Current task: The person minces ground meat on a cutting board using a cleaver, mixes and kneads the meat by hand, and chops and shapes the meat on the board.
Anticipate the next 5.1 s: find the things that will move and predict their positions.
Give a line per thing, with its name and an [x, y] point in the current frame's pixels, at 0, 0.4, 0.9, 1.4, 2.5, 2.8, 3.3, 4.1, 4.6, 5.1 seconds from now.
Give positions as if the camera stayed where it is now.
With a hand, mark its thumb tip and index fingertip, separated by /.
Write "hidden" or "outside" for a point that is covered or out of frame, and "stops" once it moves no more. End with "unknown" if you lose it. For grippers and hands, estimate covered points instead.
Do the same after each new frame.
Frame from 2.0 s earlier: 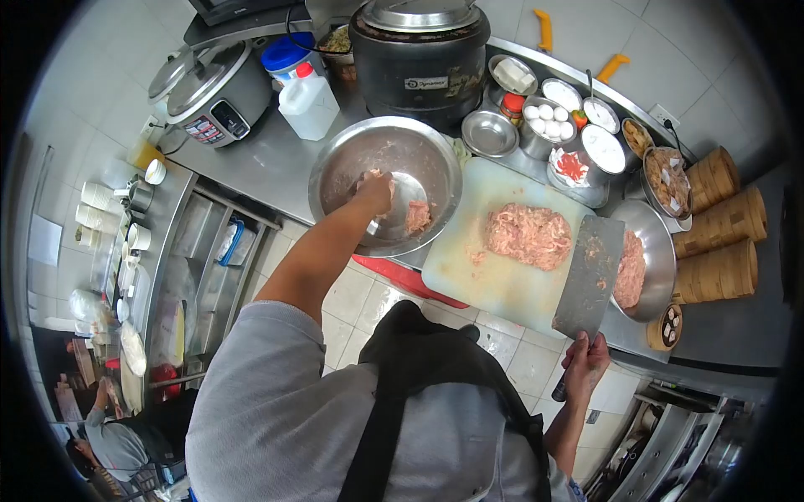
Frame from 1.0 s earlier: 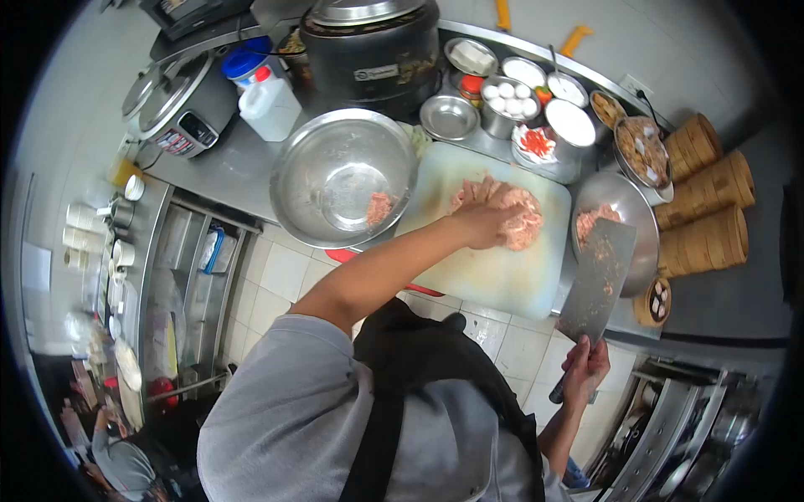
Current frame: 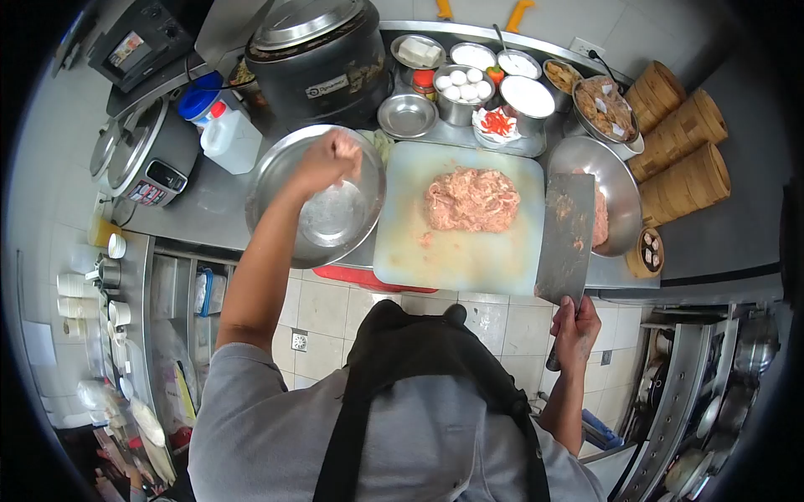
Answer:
steel cleaver: [565, 241] [580, 246] [572, 227] [561, 219] [598, 127] [517, 213] [515, 220] [502, 219] [506, 196] [538, 168]
mound of ground meat: [472, 201] [477, 199] [470, 199] [470, 199] [480, 204] [471, 208] [463, 206] [466, 210] [455, 210] [465, 211]
large steel mixing bowl: [315, 196] [315, 196] [315, 196] [269, 178] stops
left hand: [356, 163]/[354, 151] [499, 204]/[502, 182] [436, 157]/[420, 132] [437, 172]/[434, 153] [476, 226]/[456, 178] [455, 240]/[441, 188] [441, 232]/[433, 184] [427, 211]/[426, 188] [420, 206]/[419, 186] [418, 202]/[417, 190]
right hand: [567, 296]/[561, 307] [580, 302]/[574, 308] [577, 280]/[575, 291] [563, 271]/[563, 279] [593, 206]/[599, 203] [530, 246]/[538, 244] [526, 253]/[531, 259] [517, 252]/[522, 257] [528, 237]/[531, 243] [545, 227]/[548, 234]

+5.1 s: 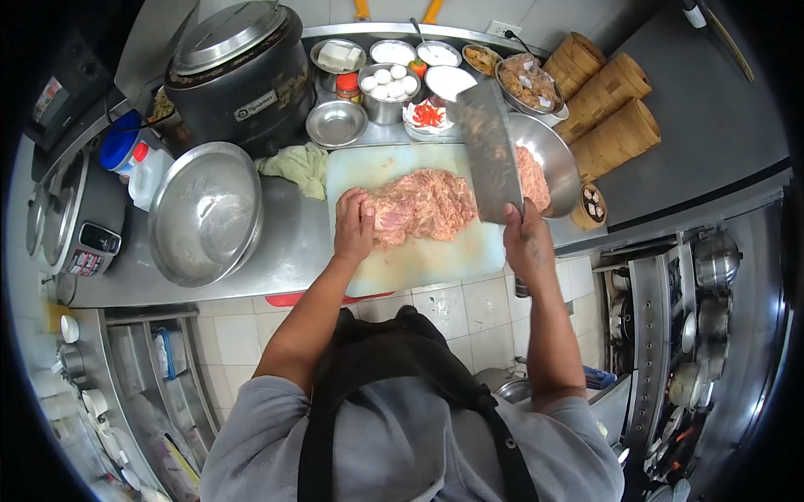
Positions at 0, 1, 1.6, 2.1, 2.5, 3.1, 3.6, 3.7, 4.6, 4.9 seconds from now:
steel cleaver: [490, 153] [458, 215] [460, 214] [468, 217] [472, 222] stops
left hand: [370, 209]/[366, 197] [369, 208]/[365, 198] [397, 155]/[393, 147] [363, 258]/[356, 260] [344, 271]/[340, 272] [370, 160]/[368, 152] [389, 150]/[382, 147] [388, 151]/[382, 149] [405, 142]/[397, 146] [406, 141]/[400, 141]
right hand: [508, 207]/[509, 212] [475, 244]/[482, 247] [477, 256]/[484, 258] [484, 259]/[490, 249] [489, 262]/[490, 254] [490, 265]/[490, 254] stops

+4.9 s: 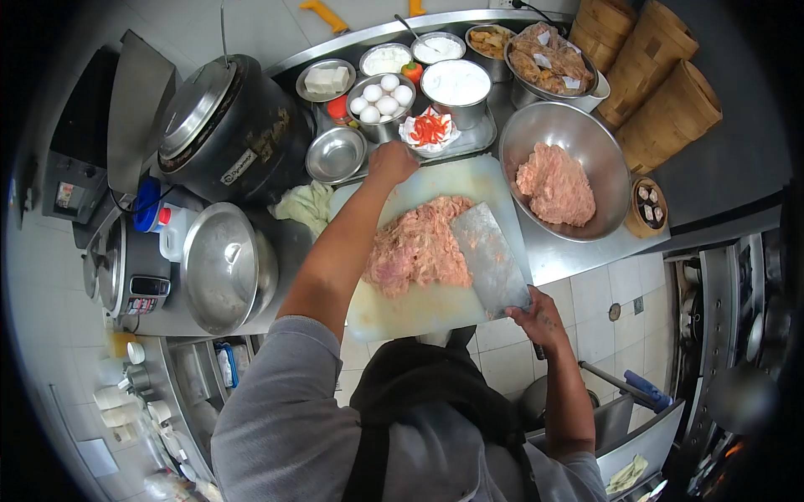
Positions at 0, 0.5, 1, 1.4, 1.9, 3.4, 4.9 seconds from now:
light green cloth: [304, 205] [304, 205] [304, 205] [304, 205] [304, 205] [308, 213] [289, 268]
left hand: [411, 163]/[405, 162] [417, 160]/[415, 167] [414, 166]/[409, 170] [425, 168]/[427, 166] [365, 329]/[346, 313] [312, 195]/[303, 180] [335, 271]/[313, 242]

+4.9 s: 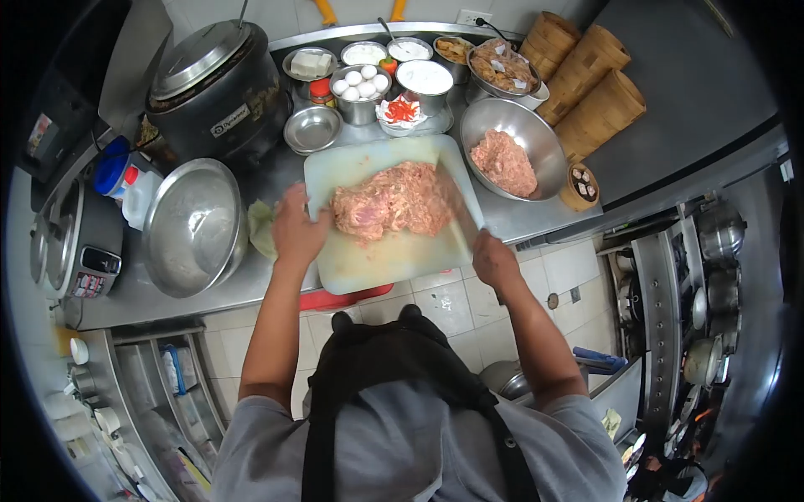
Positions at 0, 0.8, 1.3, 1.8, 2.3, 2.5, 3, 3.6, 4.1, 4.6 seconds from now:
steel cleaver: [460, 207] [450, 216] [475, 174] [461, 208] [486, 185] [473, 225] [458, 173] [453, 143] [412, 200] [420, 205]
left hand: [326, 212]/[305, 187] [366, 223]/[354, 198] [363, 225]/[350, 200] [362, 226]/[348, 201] [360, 227]/[347, 202] [360, 227]/[347, 202] [344, 226]/[335, 202] [337, 226]/[332, 205] stops
right hand: [475, 241]/[482, 242] [474, 244]/[478, 248] [493, 225]/[496, 227] [481, 241]/[487, 244] [502, 233]/[505, 240] [494, 257]/[498, 261] [484, 220]/[490, 228] [446, 210]/[454, 209] [436, 227]/[444, 225] [441, 229]/[451, 230]

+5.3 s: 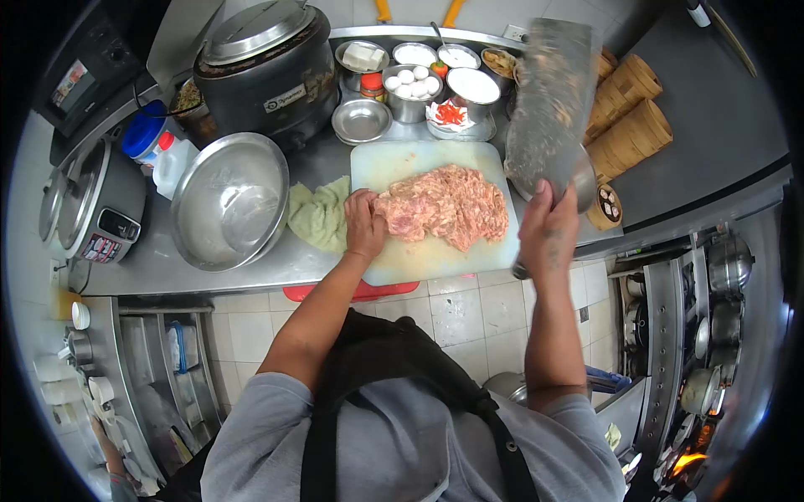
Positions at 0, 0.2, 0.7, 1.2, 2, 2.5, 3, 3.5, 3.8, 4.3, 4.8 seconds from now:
steel cleaver: [549, 110] [448, 200] [449, 200] [443, 199] [489, 149] [447, 177] [444, 191] [425, 198] [500, 102] [504, 109] [512, 119]
mound of ground meat: [440, 206] [438, 206] [432, 205] [432, 205] [425, 204] [429, 204] [426, 204] [425, 203] [422, 204] [419, 205] [411, 211]
left hand: [378, 212]/[376, 196] [378, 214]/[374, 197] [378, 219]/[378, 202] [378, 219]/[376, 204] [376, 221]/[376, 206] [376, 219]/[373, 206] [375, 219]/[374, 209] [373, 220]/[373, 211] [363, 216]/[363, 208] [359, 223]/[361, 214] [349, 229]/[349, 220]
right hand: [536, 185]/[535, 189] [464, 244]/[470, 237] [467, 234]/[472, 239] [461, 234]/[468, 229] [471, 209]/[479, 209] [451, 225]/[456, 231] [445, 235]/[451, 241] [434, 241]/[441, 245] [472, 182]/[482, 184] [465, 191]/[474, 197] [456, 196]/[468, 194]

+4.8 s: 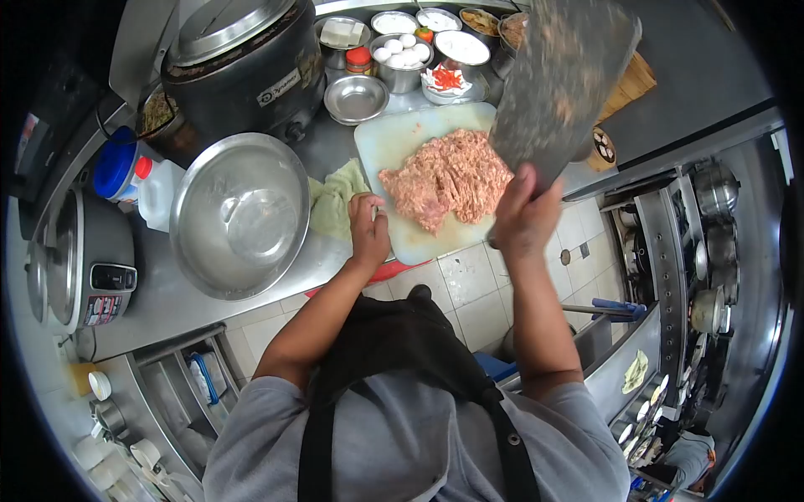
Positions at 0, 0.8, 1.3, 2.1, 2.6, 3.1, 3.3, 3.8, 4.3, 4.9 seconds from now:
steel cleaver: [562, 90] [474, 115] [495, 91] [417, 192] [398, 208] [409, 203] [437, 150] [478, 119] [533, 99] [481, 134]
left hand: [380, 214]/[380, 205] [363, 203]/[363, 197] [366, 214]/[365, 209] [353, 224]/[358, 222] [332, 247]/[331, 230] [355, 226]/[349, 205] [354, 216]/[347, 196] [374, 205]/[362, 186] [381, 205]/[374, 188] [383, 205]/[375, 189]
right hand: [518, 168]/[525, 163] [499, 169]/[503, 175] [512, 158]/[516, 163] [447, 225]/[454, 222] [425, 252]/[431, 250] [432, 245]/[440, 246] [461, 212]/[469, 216] [491, 203]/[497, 205] [516, 189]/[521, 189] [479, 206]/[487, 208]

